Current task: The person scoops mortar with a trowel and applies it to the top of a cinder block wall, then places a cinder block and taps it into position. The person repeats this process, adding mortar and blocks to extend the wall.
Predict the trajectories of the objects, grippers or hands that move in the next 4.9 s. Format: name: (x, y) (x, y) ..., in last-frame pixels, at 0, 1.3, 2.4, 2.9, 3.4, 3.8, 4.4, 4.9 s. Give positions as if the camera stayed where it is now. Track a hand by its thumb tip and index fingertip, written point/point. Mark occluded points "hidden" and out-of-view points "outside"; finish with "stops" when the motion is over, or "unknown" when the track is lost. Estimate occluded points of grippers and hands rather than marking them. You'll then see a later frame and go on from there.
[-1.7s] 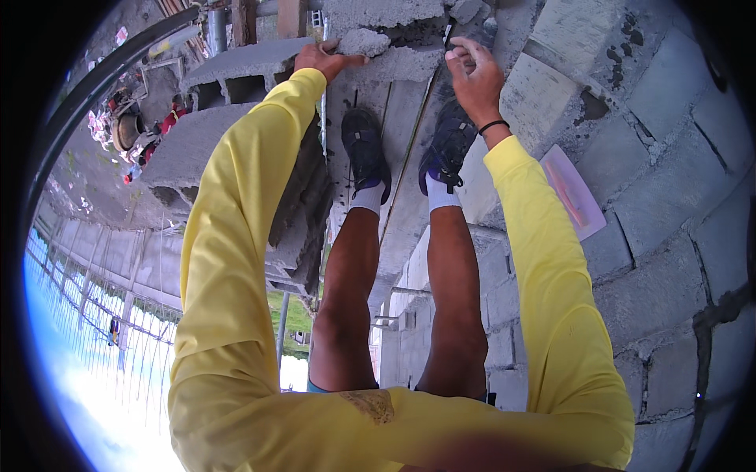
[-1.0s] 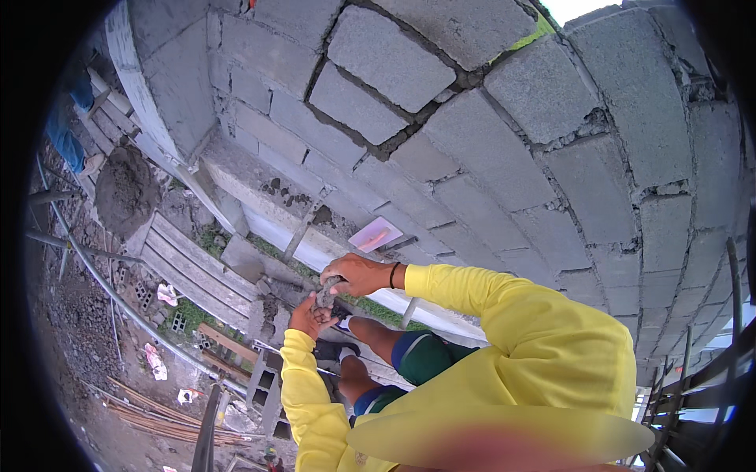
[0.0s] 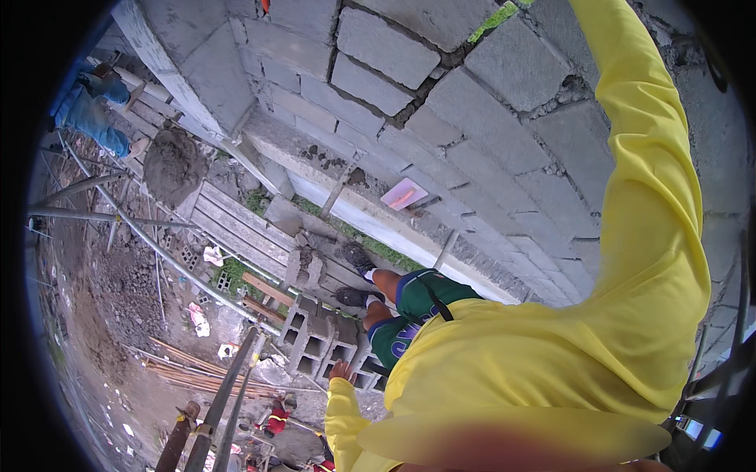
flat broken cinder block piece: (313, 271) (313, 271) (313, 271) (313, 271) (313, 271) (317, 278) (328, 283) (326, 276)
left hand: (334, 363)/(338, 358) (341, 355)/(344, 348) (361, 360)/(359, 351) (357, 360)/(358, 353) (370, 331)/(370, 328) (371, 304)/(374, 301) (336, 287)/(333, 291) (333, 278)/(330, 294)
right hand: outside outside (473, 49)/(479, 35) (478, 49)/(483, 30) (351, 252)/(346, 245) (330, 268)/(316, 267) (338, 273)/(330, 269) (340, 272)/(329, 257)

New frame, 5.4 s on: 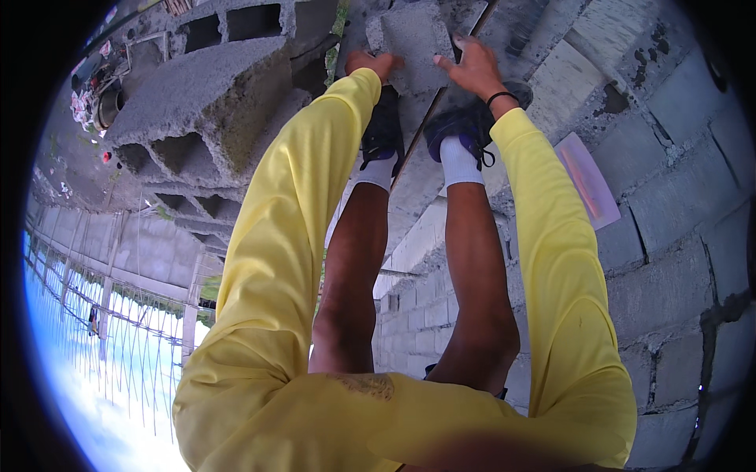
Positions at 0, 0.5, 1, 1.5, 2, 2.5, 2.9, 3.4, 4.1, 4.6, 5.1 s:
steel trowel with dark handle: hidden hidden (554, 16) (456, 65) (434, 77) (459, 67) (489, 80) (560, 60) (561, 75) (564, 95) (519, 77)
flat broken cinder block piece: (410, 45) (429, 40) (429, 39) (425, 38) (429, 37) (424, 40) (416, 39) hidden hidden hidden hidden
left hand: (398, 62)/(374, 62) (422, 50)/(381, 46) (414, 63)/(388, 56) (359, 35)/(369, 41) (362, 33)/(377, 42) (383, 46)/(379, 42) (394, 42)/(372, 31) (464, 76)/(464, 60) (401, 29)/(408, 3) (432, 20)/(418, 1) (416, 41)/(414, 15)
right hand: (436, 57)/(455, 33) (496, 24)/(531, 20) (540, 65)/(548, 63) (483, 74)/(495, 61) (475, 91)/(491, 76) (490, 86)/(508, 78) (505, 108)/(518, 96) (533, 97)/(533, 104) (523, 120)/(517, 123) (537, 120)/(535, 105) (516, 114)/(521, 98)

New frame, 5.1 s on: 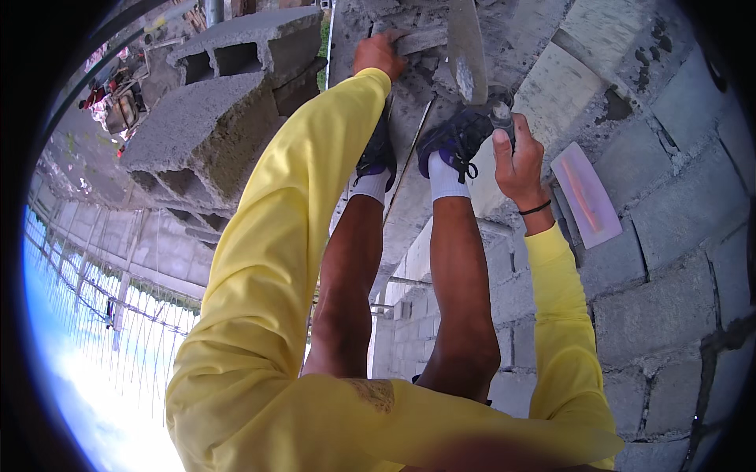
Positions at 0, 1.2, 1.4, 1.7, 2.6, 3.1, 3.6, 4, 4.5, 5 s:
steel trowel with dark handle: (476, 94) (453, 88) (457, 78) (506, 105) (535, 247) (650, 320) outside outside (205, 346) (226, 380)
small gray block fragment: (419, 41) (410, 31) (410, 31) (427, 29) (370, 139) (504, 330) (577, 470) hidden hidden hidden
left hand: (404, 57)/(401, 31) (374, 31)/(361, 24) (373, 50)/(366, 40) (438, 38)/(419, 14) (381, 178)/(395, 119) (661, 336)/(603, 261) (605, 450)/(590, 408) outside/(603, 465) (212, 342)/(217, 340) (238, 383)/(249, 382)
right hand: (495, 128)/(503, 111) (484, 103)/(500, 92) (489, 104)/(507, 96) (515, 130)/(519, 128) (517, 286)/(508, 285) (576, 367)/(606, 334) outside unknown

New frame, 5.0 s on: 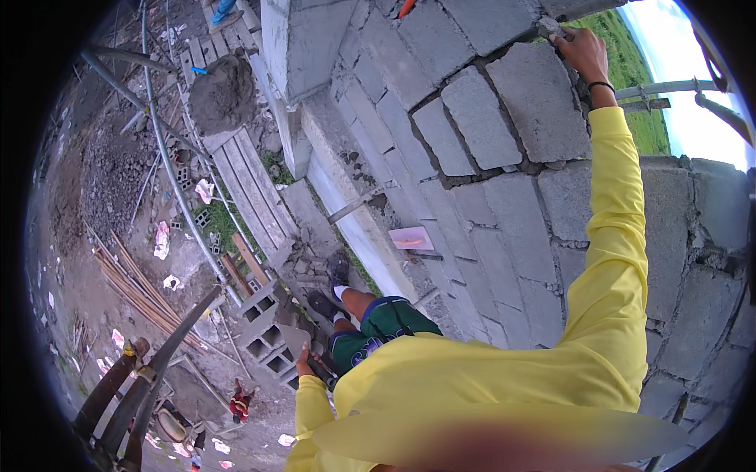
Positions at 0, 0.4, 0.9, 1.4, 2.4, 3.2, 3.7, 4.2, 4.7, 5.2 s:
steel trowel with dark handle: (300, 349) (293, 352) (294, 334) (304, 336) (316, 269) (309, 219) (341, 248) (324, 253) (317, 226) (287, 251)
large broken cinder block section: (281, 254) (281, 254) (281, 254) (281, 254) hidden (285, 252) (289, 257) (290, 252) (302, 252) (295, 248)
small gray block fragment: (550, 28) (549, 27) (537, 35) hidden hidden hidden hidden hidden hidden hidden
left hand: (302, 343)/(309, 354) (296, 344)/(300, 349) (294, 330)/(297, 325) (310, 341)/(304, 333) (335, 288)/(332, 284) (284, 262)/(273, 255) (286, 263)/(287, 262) (292, 257)/(284, 263) (290, 246)/(287, 247) (296, 249)/(293, 252)
right hand: (554, 37)/(563, 25) (553, 32)/(565, 24) (550, 37)/(554, 33) (490, 70)/(489, 60) (332, 287)/(334, 279) (321, 236)/(329, 234) (345, 265)/(349, 273) (338, 262)/(345, 257) (321, 236)/(324, 237) (304, 250)/(302, 249)

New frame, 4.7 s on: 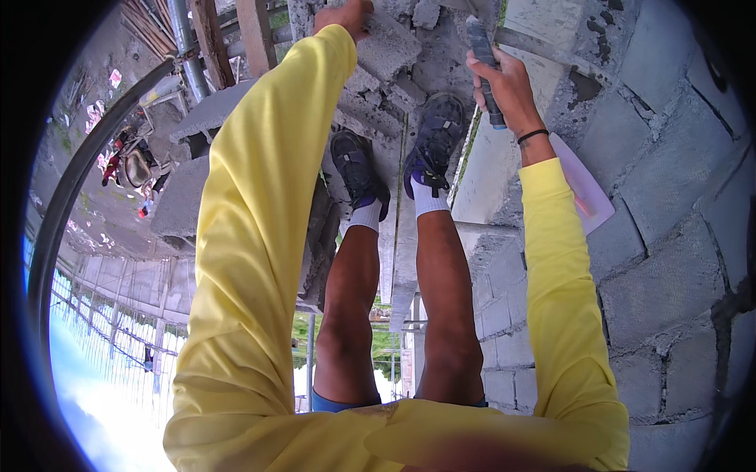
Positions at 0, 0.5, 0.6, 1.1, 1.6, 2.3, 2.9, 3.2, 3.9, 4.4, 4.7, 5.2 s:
steel trowel with dark handle: (475, 26) (346, 29) (317, 55) (270, 177) (229, 242) (255, 288) (259, 311) (251, 335) outside hidden hidden hidden
thin concrete shard: (426, 13) (426, 13) (426, 13) (579, 140) hidden hidden hidden hidden hidden hidden hidden hidden
left hand: (364, 19)/(357, 16) (375, 37)/(363, 37) (358, 57)/(353, 64) (296, 187)/(301, 183) (254, 266)/(258, 241) (249, 305)/(256, 279) (266, 333)/(270, 308) (252, 341)/(262, 337) outside/(573, 420) (639, 97)/(604, 55) outside unknown
right hand: (470, 56)/(468, 58) (399, 58)/(391, 48) (431, 36)/(429, 25) (582, 138)/(599, 130) unknown

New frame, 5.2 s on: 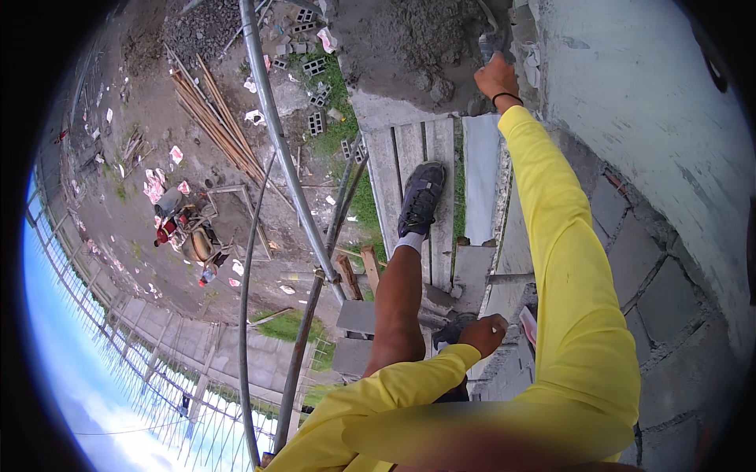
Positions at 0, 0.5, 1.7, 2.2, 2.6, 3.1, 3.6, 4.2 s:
steel trowel with dark handle: (488, 29) (463, 55) outside outside outside outside hidden outside
left hand: (502, 332)/(503, 328) (496, 330)/(497, 327) (379, 296)/(384, 282) (346, 346)/(348, 332) (350, 342)/(351, 327) (361, 339)/(361, 322) (361, 337)/(361, 318) (370, 334)/(374, 314)
right hand: (484, 68)/(497, 59) (451, 103)/(457, 101) outside outside outside outside unknown

